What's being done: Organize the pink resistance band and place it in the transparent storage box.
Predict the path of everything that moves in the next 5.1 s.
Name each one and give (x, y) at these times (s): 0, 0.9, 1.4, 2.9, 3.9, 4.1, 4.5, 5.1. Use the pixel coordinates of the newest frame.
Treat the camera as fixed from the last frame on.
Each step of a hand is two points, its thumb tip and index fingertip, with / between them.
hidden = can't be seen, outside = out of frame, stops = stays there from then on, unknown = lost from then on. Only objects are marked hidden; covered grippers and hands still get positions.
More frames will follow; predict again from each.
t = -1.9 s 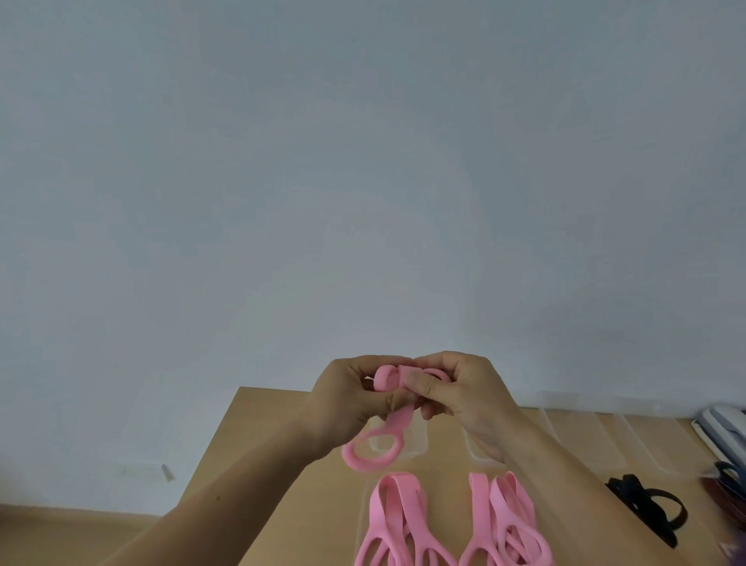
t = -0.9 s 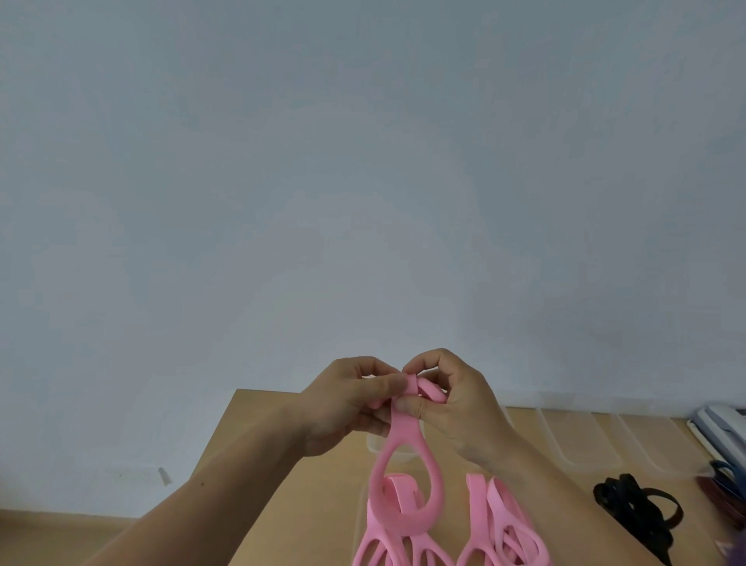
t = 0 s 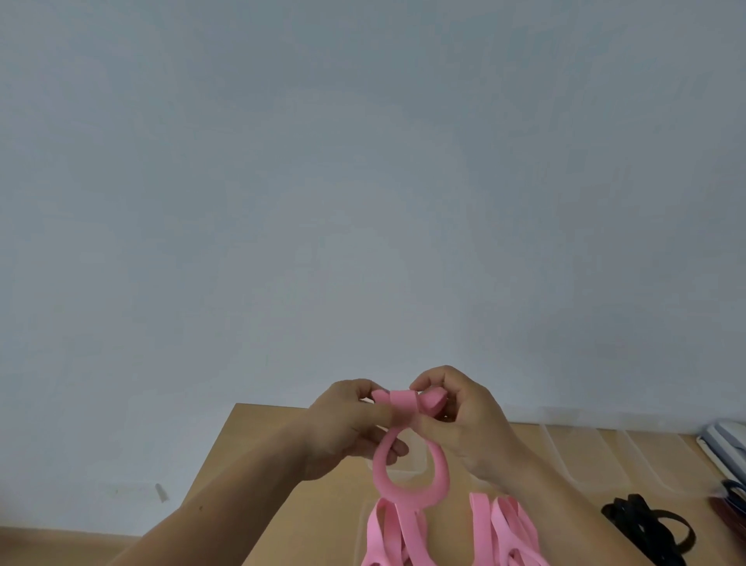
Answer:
pink resistance band: (407, 429) (411, 423) (414, 417) (411, 396) (380, 402) (387, 409) (390, 416) (388, 416)
left hand: (407, 418)/(399, 415) (417, 441)/(414, 384) (401, 407)/(419, 421) (422, 399)/(407, 381) (368, 397)/(367, 403) (379, 406)/(380, 409) (383, 415)/(379, 416) (364, 440)/(372, 433)
right hand: (407, 419)/(412, 397) (412, 406)/(410, 404) (413, 425)/(413, 395) (435, 395)/(437, 389) (389, 407)/(379, 395) (399, 413)/(384, 408) (392, 414)/(400, 421) (389, 423)/(389, 411)

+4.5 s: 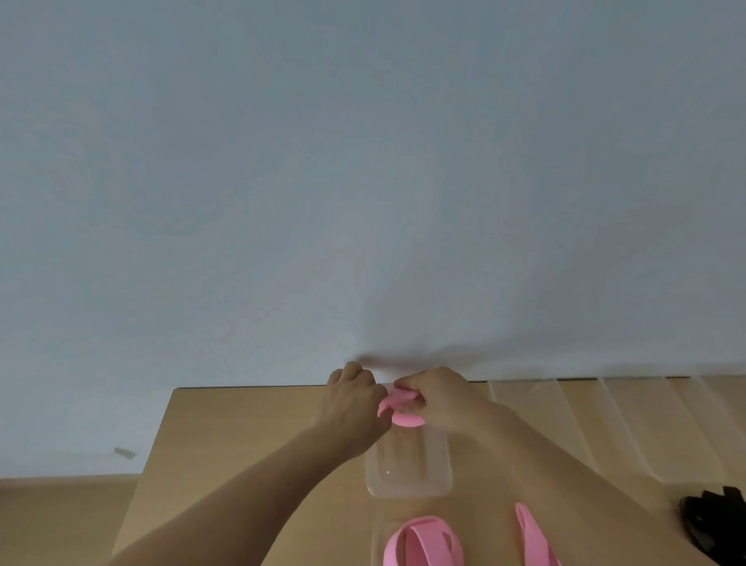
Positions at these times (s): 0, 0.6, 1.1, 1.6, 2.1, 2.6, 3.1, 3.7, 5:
pink resistance band: (430, 541) (430, 541) (430, 541) (430, 541) (430, 541) (430, 541) (430, 541) outside outside
left hand: (391, 402)/(384, 396) (365, 429)/(376, 422) (371, 421)/(379, 403) (372, 432)/(384, 428) (366, 436)/(382, 412) (393, 545)/(397, 492) outside outside outside
right hand: (405, 402)/(417, 410) (400, 406)/(396, 385) (426, 421)/(414, 411) (415, 426)/(410, 404) (424, 431)/(415, 395) (449, 558)/(436, 527) outside outside outside

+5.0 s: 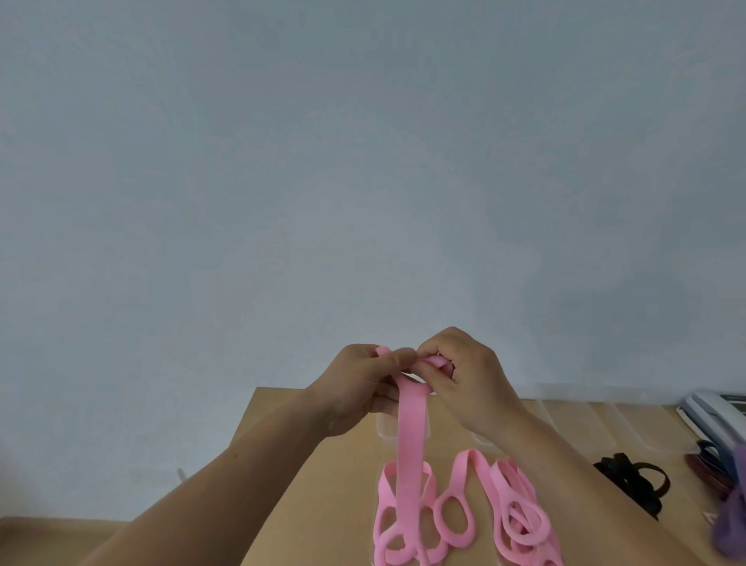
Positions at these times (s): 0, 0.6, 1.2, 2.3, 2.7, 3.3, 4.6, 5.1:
pink resistance band: (411, 432) (401, 421) (414, 434) (408, 427) (401, 433) (412, 431) (397, 411) (398, 442)
left hand: (412, 354)/(426, 372) (413, 367)/(405, 351) (419, 374)/(430, 374) (406, 370)/(402, 372) (405, 378)/(397, 368) (413, 381)/(407, 377) (398, 388)/(394, 373) (397, 394)/(393, 378)
right hand: (413, 363)/(418, 364) (425, 354)/(418, 360) (414, 364)/(413, 367) (412, 368)/(407, 364) (410, 381)/(407, 372) (415, 368)/(415, 365) (402, 370)/(402, 375) (398, 374)/(398, 371)

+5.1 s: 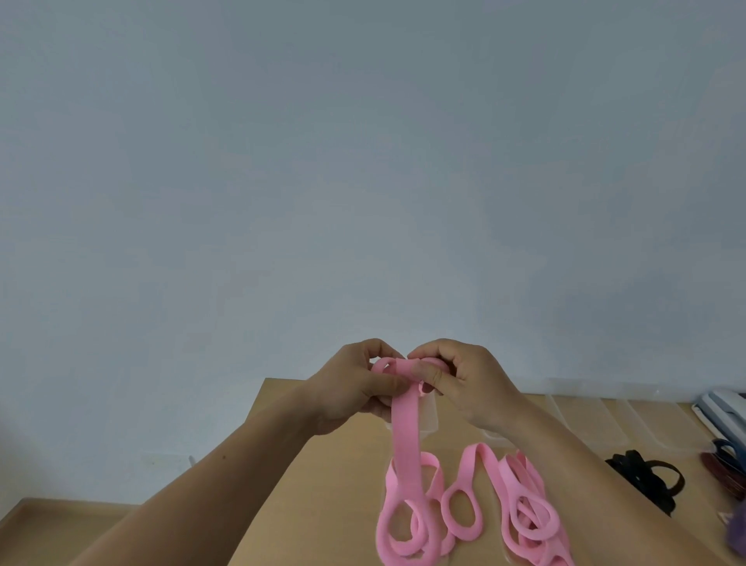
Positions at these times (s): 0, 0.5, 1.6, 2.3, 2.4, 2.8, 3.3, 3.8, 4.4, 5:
pink resistance band: (406, 434) (405, 411) (412, 412) (401, 393) (405, 396) (419, 412) (411, 408) (407, 383) (405, 385) (414, 384)
left hand: (406, 387)/(402, 371) (409, 375)/(401, 362) (417, 379)/(415, 374) (406, 390)/(396, 364) (408, 386)/(396, 371) (417, 378)/(414, 382) (415, 383)/(413, 366) (407, 391)/(410, 379) (406, 394)/(401, 369) (409, 400)/(408, 380)
right hand: (407, 367)/(407, 364) (411, 368)/(409, 358) (417, 391)/(420, 371) (410, 362)/(411, 364) (408, 362)/(412, 360) (408, 369)/(415, 357) (419, 374)/(419, 352) (407, 369)/(406, 358) (413, 364)/(417, 353) (408, 382)/(417, 365)

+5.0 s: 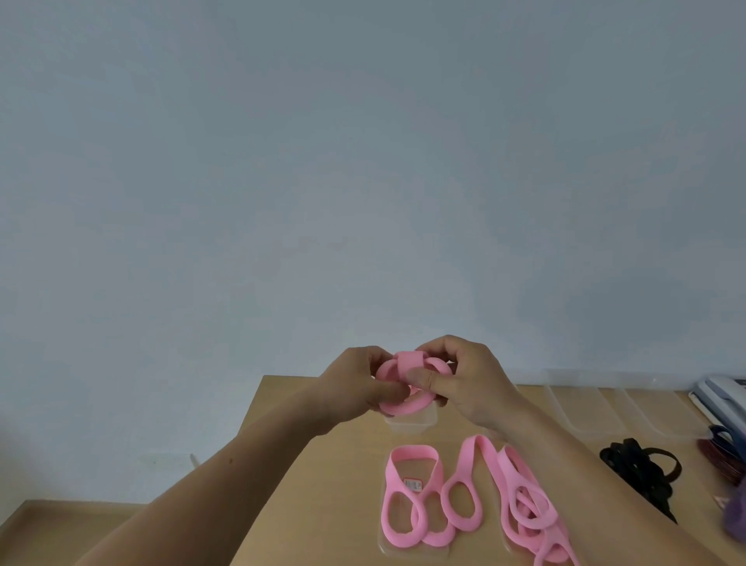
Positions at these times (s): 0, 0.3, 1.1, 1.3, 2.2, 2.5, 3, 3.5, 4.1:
pink resistance band: (410, 378) (408, 384) (409, 368) (411, 369) (392, 362) (382, 360) (350, 378) (339, 377) (404, 367)
left hand: (406, 394)/(405, 374) (404, 365)/(409, 386) (400, 368)/(412, 359) (400, 368)/(415, 359) (391, 358)/(394, 354) (378, 358)/(380, 350) (362, 377)/(363, 366) (334, 369)/(329, 371) (396, 364)/(391, 367)
right hand: (405, 376)/(413, 359) (406, 395)/(408, 361) (435, 370)/(422, 353) (435, 370)/(421, 357) (412, 357)/(417, 356) (397, 369)/(401, 352) (364, 381)/(355, 365) (354, 376)/(353, 365) (415, 374)/(407, 369)

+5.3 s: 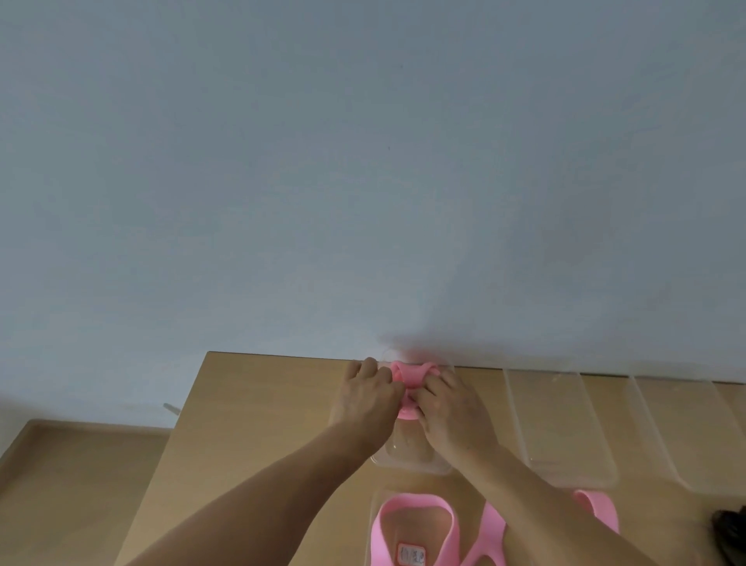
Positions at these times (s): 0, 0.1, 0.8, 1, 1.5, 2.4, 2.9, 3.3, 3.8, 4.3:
pink resistance band: (409, 404) (411, 404) (418, 406) (419, 404) (402, 417) (397, 473) hidden hidden hidden hidden
pink resistance band: (414, 531) (414, 531) (414, 531) (414, 531) (414, 531) (413, 550) outside outside outside outside
left hand: (384, 414)/(386, 412) (373, 427)/(384, 421) (393, 424)/(399, 410) (399, 427)/(402, 409) (381, 419)/(388, 380) outside/(361, 524) outside outside outside outside
right hand: (420, 420)/(417, 411) (423, 424)/(421, 415) (420, 408)/(415, 392) (422, 408)/(418, 390) (421, 416)/(421, 398) outside outside outside outside outside

